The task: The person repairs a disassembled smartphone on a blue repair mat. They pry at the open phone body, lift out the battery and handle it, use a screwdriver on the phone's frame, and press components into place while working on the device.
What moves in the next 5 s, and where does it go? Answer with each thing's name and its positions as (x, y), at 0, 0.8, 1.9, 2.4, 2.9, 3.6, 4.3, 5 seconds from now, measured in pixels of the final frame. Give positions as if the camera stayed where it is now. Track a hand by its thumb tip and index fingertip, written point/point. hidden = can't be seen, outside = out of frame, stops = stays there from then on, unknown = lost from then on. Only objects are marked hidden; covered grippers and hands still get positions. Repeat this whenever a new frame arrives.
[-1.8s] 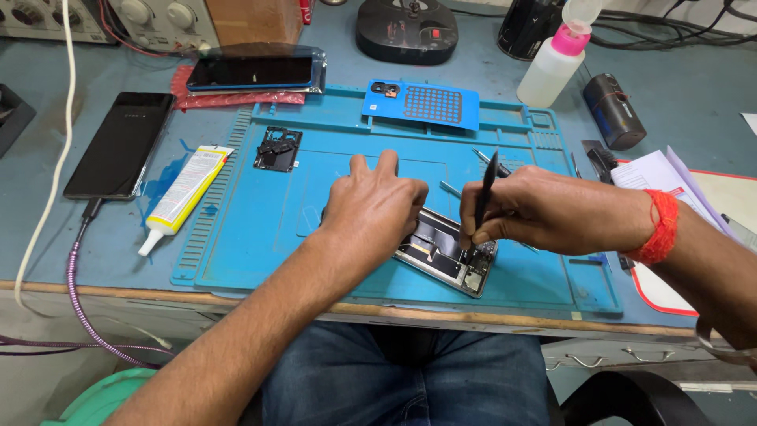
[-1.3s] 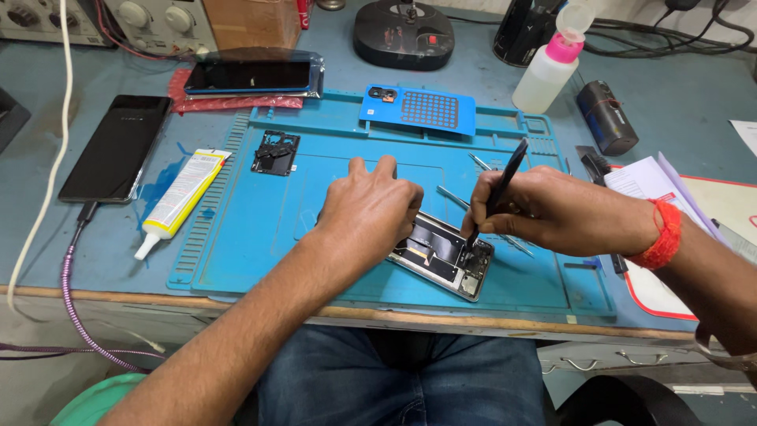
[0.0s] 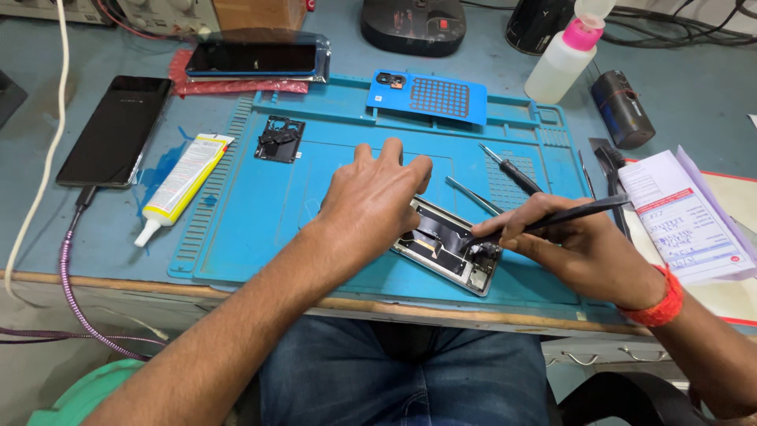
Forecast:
black plastic spudger: (551, 219) (501, 187) (496, 178) (530, 190) (507, 225) (500, 224) (516, 225) (581, 248)
left hand: (406, 217)/(414, 187) (424, 216)/(432, 201) (415, 205)/(431, 205) (407, 217)/(424, 178) (407, 212)/(419, 164) (412, 229)/(424, 187) (417, 230)/(427, 190) (417, 231)/(430, 195)
right hand: (511, 240)/(507, 240) (491, 232)/(499, 234) (482, 220)/(485, 202) (496, 226)/(490, 218) (466, 235)/(454, 222) (461, 237)/(450, 228) (483, 241)/(473, 233) (542, 265)/(526, 258)

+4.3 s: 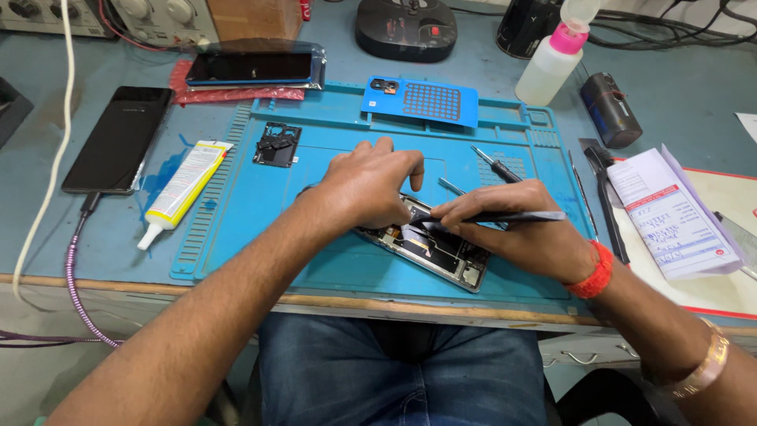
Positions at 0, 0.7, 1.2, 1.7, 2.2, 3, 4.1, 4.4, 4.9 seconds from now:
black plastic spudger: (487, 218) (546, 238) (549, 248) (541, 216) (515, 197) (523, 262) (500, 306) (506, 304) (510, 305)
left hand: (401, 225)/(410, 188) (400, 226)/(413, 192) (398, 227)/(407, 193) (397, 224)/(408, 193) (397, 229)/(412, 198) (395, 224)/(412, 194) (403, 200)/(413, 172) (397, 208)/(409, 178) (391, 212)/(415, 178)
right hand: (458, 233)/(448, 226) (512, 255)/(497, 248) (517, 264)/(502, 260) (512, 239)/(513, 233) (495, 231)/(489, 220) (527, 270)/(478, 237) (514, 305)/(480, 266) stops

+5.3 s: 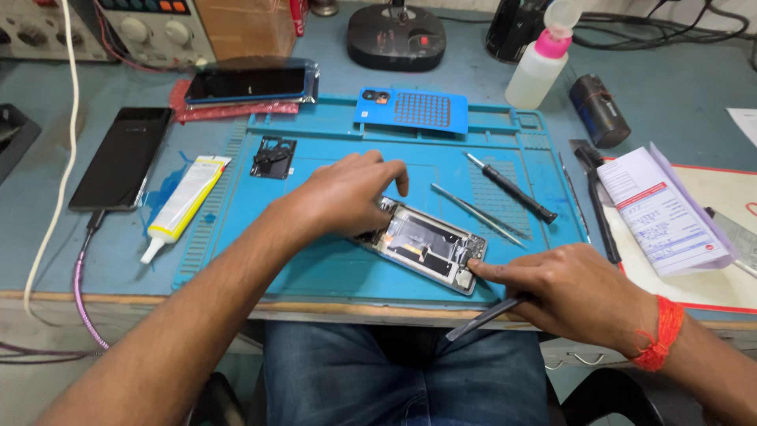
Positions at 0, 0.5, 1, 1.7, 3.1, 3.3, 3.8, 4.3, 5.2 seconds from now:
black plastic spudger: (502, 306) (527, 199) (504, 206) stops
opened smartphone body: (413, 241) (399, 253) stops
grey phone battery: (736, 240) (736, 240) (736, 240) (736, 240) outside (663, 196) (437, 224) (464, 221) (434, 234)
left hand: (382, 225)/(401, 191) (381, 265)/(368, 216) (368, 282)/(363, 221) (217, 195)/(206, 179) (294, 272)/(294, 257) (358, 274)/(359, 259) (408, 214)/(410, 220) (409, 212)/(417, 213) (422, 231)/(414, 197)
right hand: (511, 308)/(469, 263) (521, 223)/(512, 184) (514, 212)/(518, 194) (560, 200)/(563, 177) (733, 216)/(734, 182) (628, 246)/(640, 171) (442, 281)/(460, 213) (504, 239)/(460, 199) (505, 227)/(433, 232)

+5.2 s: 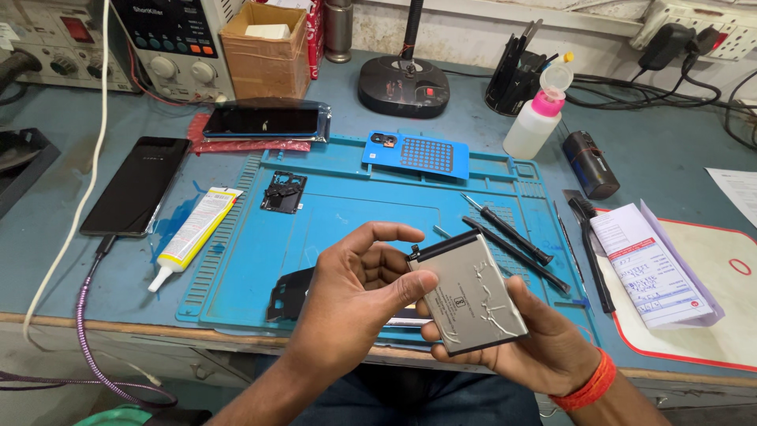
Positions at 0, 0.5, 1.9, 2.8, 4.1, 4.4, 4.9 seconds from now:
grey phone battery: (467, 292) (410, 377) (446, 338) (487, 359) (483, 348) (518, 238) (432, 269)
left hand: (433, 275)/(424, 239) (437, 322)/(446, 303) (427, 333)/(438, 284) (426, 314)/(439, 297) (430, 310)/(441, 269) (369, 274)/(371, 236) (391, 243)/(401, 244)
right hand: (515, 275)/(439, 275) (447, 379)/(450, 364) (435, 380)/(461, 309) (544, 352)/(445, 323) (552, 360)/(448, 299) (532, 258)/(512, 202) (439, 307)/(430, 247)

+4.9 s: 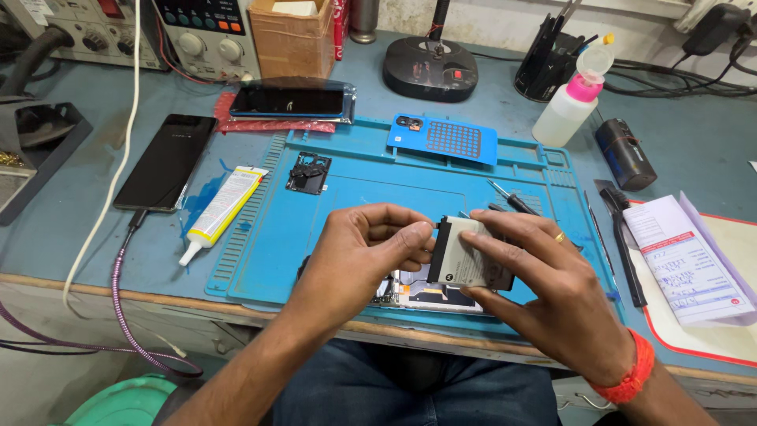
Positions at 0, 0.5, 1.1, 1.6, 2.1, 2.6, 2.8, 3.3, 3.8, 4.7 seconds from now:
grey phone battery: (471, 253) (468, 258) (471, 261) (468, 264) (441, 279) stops
left hand: (423, 227)/(431, 228) (430, 232)/(431, 233) (426, 234)/(432, 236) (393, 310)/(395, 227) (379, 319)/(389, 226) (381, 316)/(388, 227) stops
right hand: (469, 293)/(464, 232) (471, 298)/(460, 240) (470, 304)/(462, 240) (470, 305)/(462, 247) (442, 320)/(432, 268) (439, 320)/(431, 270) (438, 318)/(433, 271) (450, 315)/(447, 252) (453, 311)/(450, 243) (461, 306)/(435, 275)

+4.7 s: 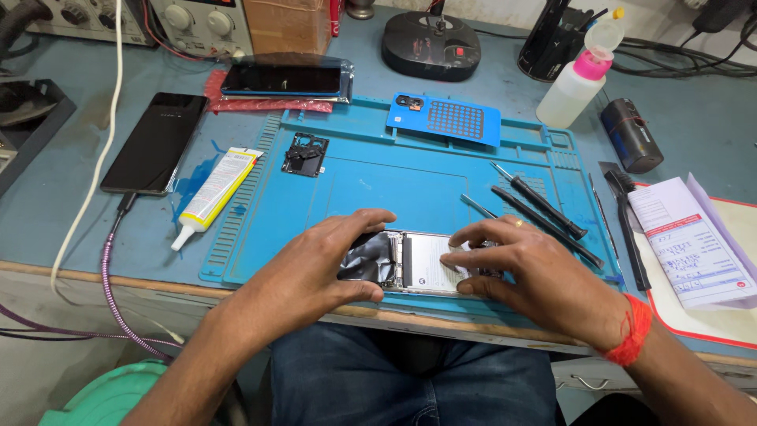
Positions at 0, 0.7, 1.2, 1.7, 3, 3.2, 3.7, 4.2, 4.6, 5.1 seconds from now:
right hand: (463, 292)/(436, 260) (446, 257)/(404, 236) (428, 258)/(387, 240) (428, 261)/(396, 243) (430, 262)/(397, 245) (424, 265)/(395, 250) (429, 271)/(397, 253) (437, 275)/(397, 265) (426, 262)/(394, 249) (447, 299)/(399, 280)

